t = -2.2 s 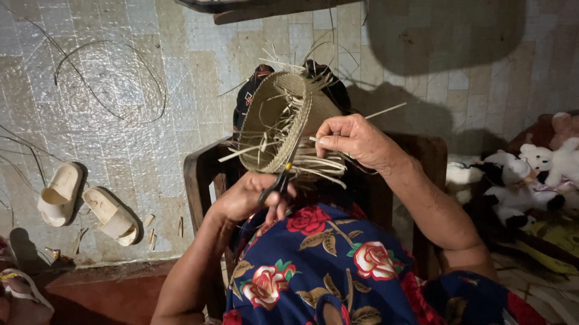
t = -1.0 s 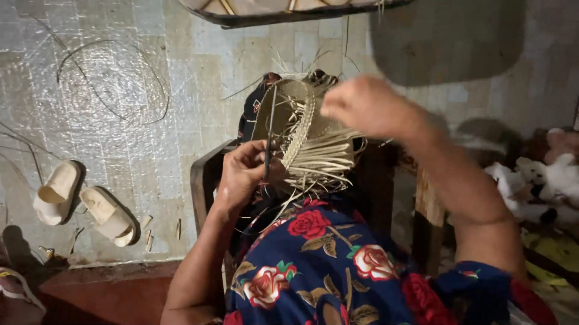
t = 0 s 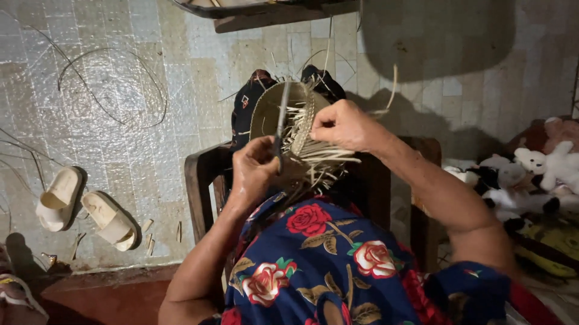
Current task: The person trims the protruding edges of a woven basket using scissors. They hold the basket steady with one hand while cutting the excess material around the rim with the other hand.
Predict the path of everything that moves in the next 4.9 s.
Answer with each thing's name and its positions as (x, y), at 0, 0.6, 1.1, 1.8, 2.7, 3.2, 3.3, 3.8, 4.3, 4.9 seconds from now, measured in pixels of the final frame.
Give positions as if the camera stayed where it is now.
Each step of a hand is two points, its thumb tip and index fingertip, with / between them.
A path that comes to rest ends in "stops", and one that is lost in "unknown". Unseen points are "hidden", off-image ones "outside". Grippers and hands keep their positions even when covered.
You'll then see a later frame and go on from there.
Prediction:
woven straw basket: (294, 131) (287, 131) (289, 131) (290, 127) (301, 126) (295, 124) (294, 125) (293, 127) (293, 126) (289, 120)
black-handled scissors: (278, 140) (291, 180) (294, 173) (296, 165) (274, 140) (265, 133) (267, 132) (275, 134) (269, 129) (293, 171)
left hand: (287, 157)/(280, 143) (299, 213)/(303, 216) (293, 206)/(305, 199) (292, 195)/(301, 191) (283, 160)/(278, 148) (284, 155)/(274, 137) (284, 155)/(275, 137) (289, 155)/(280, 140) (285, 146)/(274, 134) (293, 204)/(294, 207)
right hand: (309, 136)/(315, 137) (306, 132)/(306, 130) (307, 135)/(309, 135) (310, 135)/(311, 135) (301, 19)/(302, 32) (317, 102)/(325, 104) (319, 114)/(331, 121) (314, 136)/(323, 137) (311, 134)/(311, 137) (305, 123)/(306, 124)

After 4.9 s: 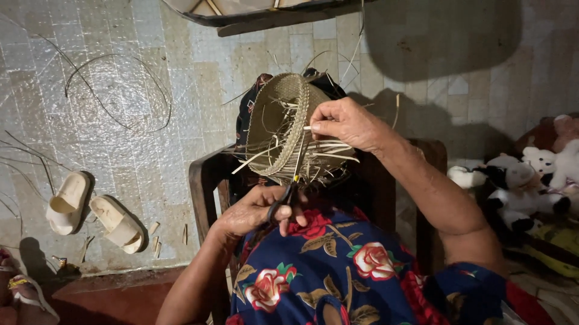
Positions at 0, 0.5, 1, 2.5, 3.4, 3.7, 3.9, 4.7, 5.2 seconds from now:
woven straw basket: (291, 126) (294, 126) (294, 124) (298, 127) (299, 140) (304, 142) (298, 140) stops
black-handled scissors: (296, 179) (297, 169) (296, 163) (268, 144) (296, 156) (275, 142) (242, 148) (295, 177) (296, 172)
left hand: (296, 212)/(298, 215) (294, 202)/(307, 194) (287, 194)/(306, 186) (274, 160)/(269, 148) (308, 176)/(303, 164) (290, 159)/(282, 147) (276, 175)/(270, 161) (294, 212)/(308, 204) (291, 204)/(309, 195)

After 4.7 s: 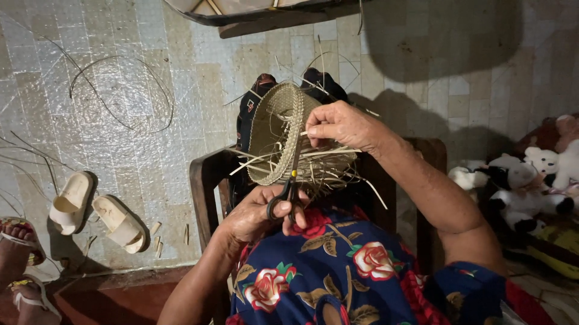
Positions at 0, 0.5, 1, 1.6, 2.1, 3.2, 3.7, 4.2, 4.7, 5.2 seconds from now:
black-handled scissors: (293, 173) (294, 169) (285, 177) (264, 160) (263, 160) (276, 151) (282, 176) (290, 180) (293, 171) (293, 166)
left hand: (291, 207)/(306, 200) (289, 200)/(307, 192) (283, 210)/(295, 201) (271, 177)/(265, 166) (270, 176)/(261, 162) (284, 169)/(278, 152) (285, 211)/(299, 204) (287, 213)/(302, 203) (289, 204)/(305, 194) (289, 197)/(305, 190)
right hand: (305, 132)/(306, 134) (307, 133)/(308, 135) (307, 135)/(307, 136) (313, 52)/(309, 48) (319, 41)/(330, 43) (310, 143)/(314, 145) (304, 137)/(305, 138) stops

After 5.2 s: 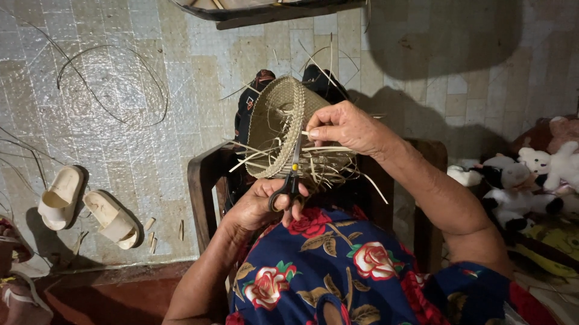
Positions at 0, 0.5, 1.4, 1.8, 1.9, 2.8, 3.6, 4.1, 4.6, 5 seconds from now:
black-handled scissors: (294, 168) (245, 165) (268, 151) (279, 152) (281, 151) (235, 144) (291, 181) (290, 180) (292, 172) (292, 168)
left hand: (290, 200)/(306, 192) (267, 183)/(259, 162) (276, 172)/(269, 155) (290, 171)/(282, 153) (291, 171)/(283, 153) (263, 162)/(254, 147) (287, 217)/(303, 206) (286, 216)/(301, 207) (289, 206)/(307, 198) (284, 199)/(304, 192)
right hand: (304, 136)/(305, 137) (306, 138)/(304, 135) (321, 111)/(331, 115) (314, 144)/(321, 143) (317, 144)/(327, 143) (308, 128)/(309, 132) (304, 130)/(305, 131) stops

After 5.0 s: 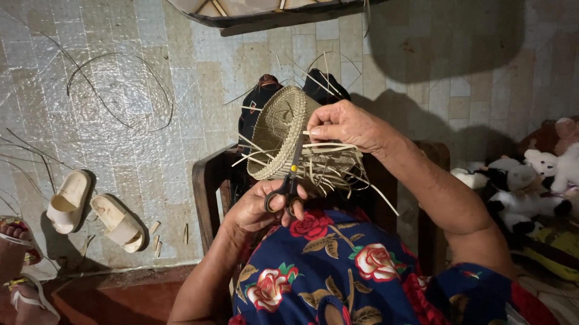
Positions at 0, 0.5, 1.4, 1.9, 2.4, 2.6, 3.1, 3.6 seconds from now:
woven straw basket: (296, 138) (296, 138) (301, 136) (300, 147) (303, 142) (306, 145) (308, 145) (304, 142)
black-handled scissors: (293, 169) (286, 178) (251, 152) (246, 163) (273, 162) (283, 165) (285, 164) (297, 190)
left hand: (286, 200)/(305, 193) (282, 209)/(295, 200) (264, 176)/(253, 161) (258, 178)/(249, 164) (282, 182)/(271, 163) (286, 185)/(280, 165) (283, 183)/(279, 162) (294, 225)/(311, 214)
right hand: (305, 134)/(306, 135) (303, 134)/(305, 135) (283, 31)/(284, 35) (270, 132)/(271, 122) (316, 147)/(321, 149) (325, 148)/(329, 146) (332, 150)/(332, 152) (318, 140)/(318, 143)

